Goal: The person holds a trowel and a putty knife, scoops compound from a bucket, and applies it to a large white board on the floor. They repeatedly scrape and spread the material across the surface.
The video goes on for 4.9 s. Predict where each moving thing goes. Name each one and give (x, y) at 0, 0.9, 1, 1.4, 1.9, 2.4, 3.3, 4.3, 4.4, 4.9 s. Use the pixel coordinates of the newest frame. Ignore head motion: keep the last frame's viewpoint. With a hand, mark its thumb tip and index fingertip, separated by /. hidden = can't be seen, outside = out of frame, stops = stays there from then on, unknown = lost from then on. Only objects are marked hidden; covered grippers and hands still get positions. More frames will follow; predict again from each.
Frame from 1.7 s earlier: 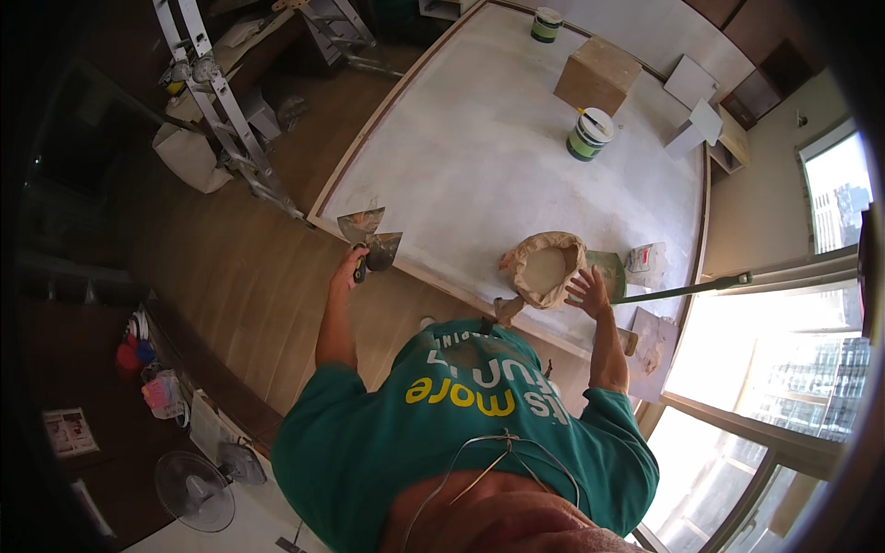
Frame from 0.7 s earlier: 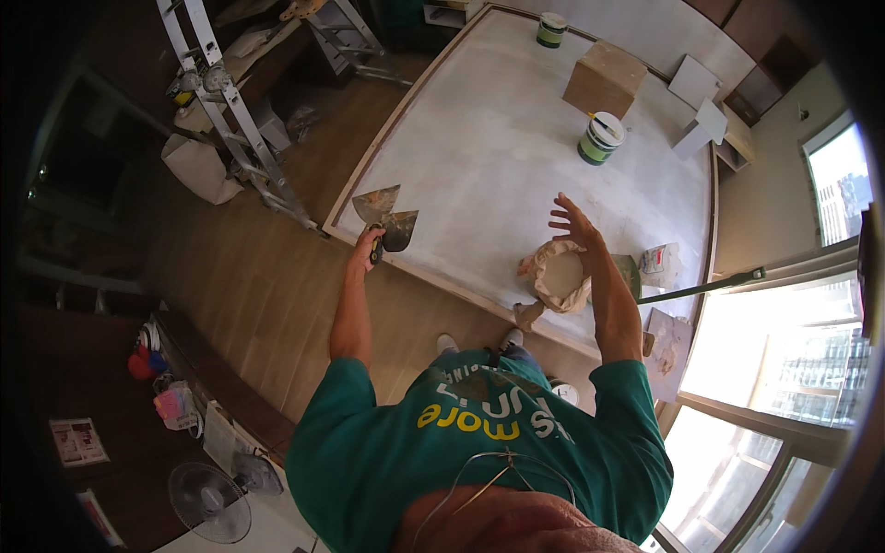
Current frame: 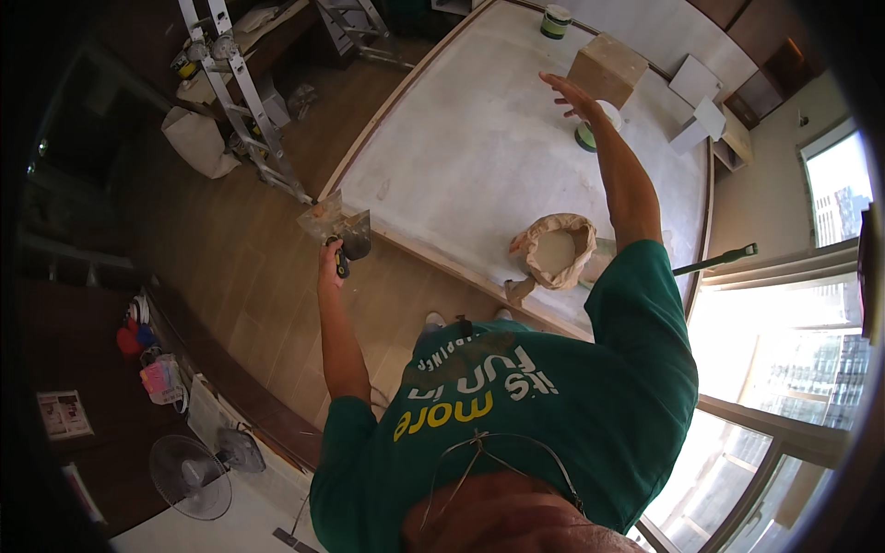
pair of wide metal putty knives: (337, 231) (432, 226) (429, 237) (403, 246) (395, 239) (396, 236) (428, 219) (448, 254) (439, 258) (412, 252)
left hand: (339, 245)/(338, 244) (431, 237)/(428, 230) (429, 248)/(426, 240) (400, 260)/(398, 251) (394, 252)/(393, 244) (396, 250)/(397, 240) (421, 233)/(423, 218) (438, 271)/(445, 252) (431, 274)/(436, 258) (407, 269)/(408, 259)
right hand: (537, 76)/(542, 78) (516, 187)/(512, 180) (491, 197)/(490, 191) (454, 273)/(449, 264) (391, 82)/(405, 59) (483, 223)/(497, 208) (519, 182)/(524, 161) (514, 294)/(514, 288) (512, 301)/(510, 296) (509, 312)/(511, 306)

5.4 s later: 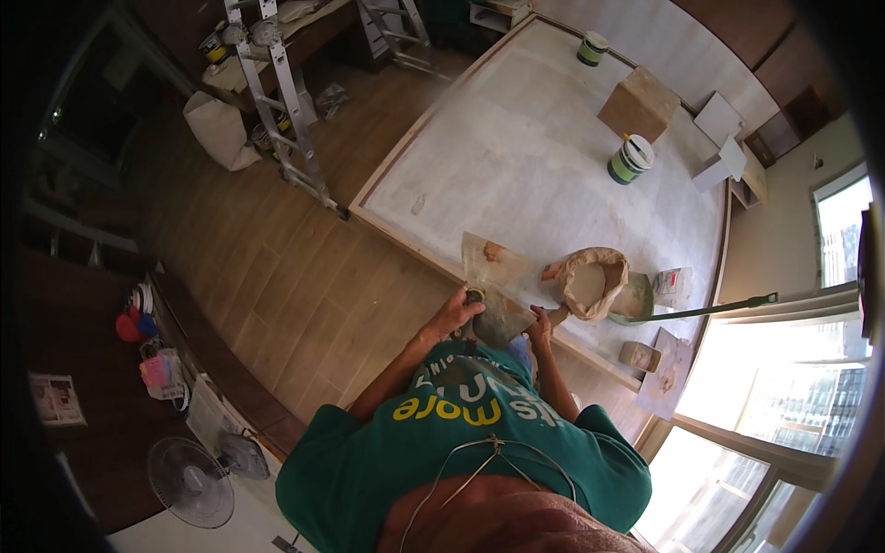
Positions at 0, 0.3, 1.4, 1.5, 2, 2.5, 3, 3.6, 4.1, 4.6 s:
pair of wide metal putty knives: (492, 289) (483, 278) (471, 266) (479, 269) (495, 274) (531, 259) (567, 246) (573, 244) (491, 243) (514, 219)
left hand: (483, 307)/(485, 291) (475, 294)/(476, 281) (469, 288)/(469, 273) (471, 288)/(472, 275) (491, 289)/(494, 275) (523, 273)/(525, 259) (564, 256)/(563, 240) (569, 258)/(566, 242) (492, 259)/(487, 246) (509, 238)/(507, 218)

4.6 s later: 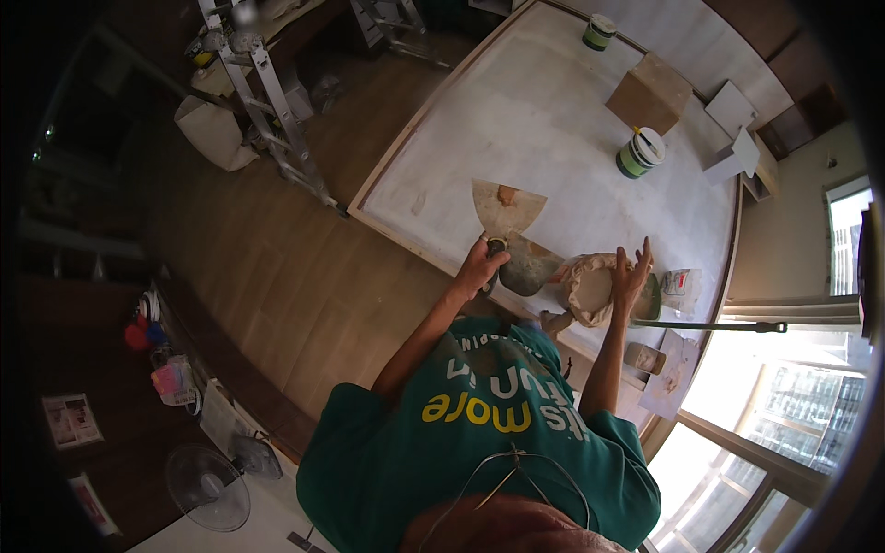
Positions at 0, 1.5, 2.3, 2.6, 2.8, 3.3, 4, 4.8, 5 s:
pair of wide metal putty knives: (512, 238) (540, 230) (515, 277) (498, 265) (499, 257) (509, 261) (521, 266) (488, 277) (495, 274)
left hand: (506, 260)/(505, 235) (541, 246)/(535, 224) (507, 288)/(508, 267) (495, 279)/(492, 266) (498, 271)/(494, 261) (506, 273)/(504, 257) (514, 282)/(516, 262) (485, 290)/(482, 281) (492, 288)/(490, 277)
right hand: (617, 252)/(644, 239) (595, 232)/(611, 211) (550, 320)/(557, 311) (580, 296)/(591, 288) (663, 261)/(679, 258) (619, 247)/(619, 233) (541, 363)/(538, 358) (664, 268)/(677, 267) (695, 248)/(713, 244)

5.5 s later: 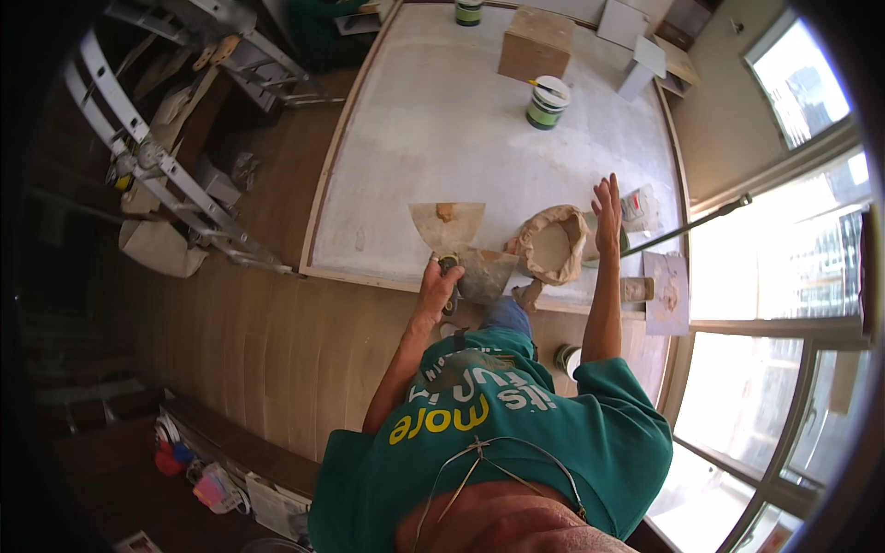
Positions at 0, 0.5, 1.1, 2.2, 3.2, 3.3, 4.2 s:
pair of wide metal putty knives: (460, 254) (516, 211) (527, 198) (530, 189) (531, 203) (534, 207) (491, 220)
left hand: (462, 268)/(458, 251) (515, 226)/(513, 204) (528, 214)/(523, 195) (534, 201)/(523, 188) (537, 216)/(527, 203) (539, 218)/(529, 206) (502, 231)/(488, 220)
right hand: (602, 188)/(614, 176) (713, 173)/(725, 166) unknown

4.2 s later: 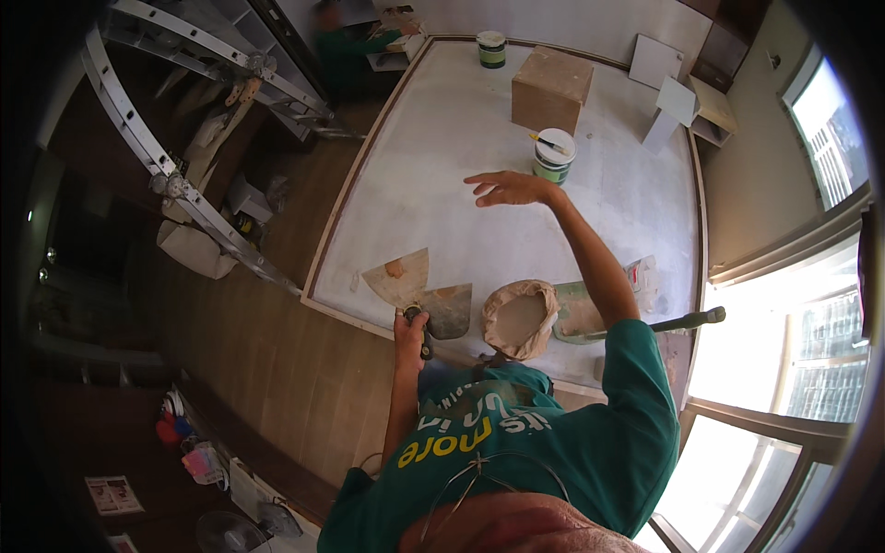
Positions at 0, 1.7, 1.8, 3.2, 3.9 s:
pair of wide metal putty knives: (418, 300) (440, 302) (442, 300) (372, 287) (405, 276)
left hand: (425, 313)/(417, 299) (440, 312)/(439, 297) (443, 311)/(442, 296) (372, 299)/(374, 285) (399, 287)/(403, 269)
right hand: (482, 201)/(472, 178) (531, 354)/(533, 349) (532, 355)/(533, 350) (479, 343)/(481, 339) (506, 366)/(508, 365)

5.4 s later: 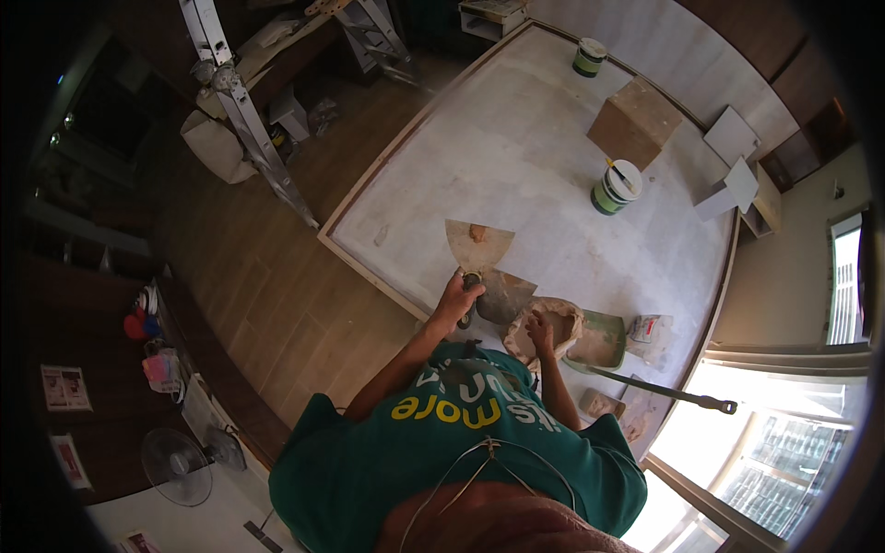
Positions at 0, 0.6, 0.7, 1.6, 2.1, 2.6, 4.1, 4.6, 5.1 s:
pair of wide metal putty knives: (485, 272) (425, 233) (426, 231) (371, 181) (400, 204) (390, 234) (320, 165) (344, 182) (352, 183)
left hand: (484, 286)/(481, 270) (427, 245)/(423, 225) (427, 246)/(425, 226) (364, 193)/(372, 181) (395, 215)/(405, 196) (391, 242)/(395, 226) (321, 172)/(323, 167) (344, 189)/(345, 185) (349, 196)/(351, 187)
right hand: (531, 317)/(534, 309) (590, 312)/(595, 304) (595, 326)/(598, 320) (491, 363)/(513, 365) (526, 380)/(548, 380) (509, 389)/(512, 391) (459, 41)/(500, 43) (480, 112)/(525, 116) (558, 48)/(603, 67)

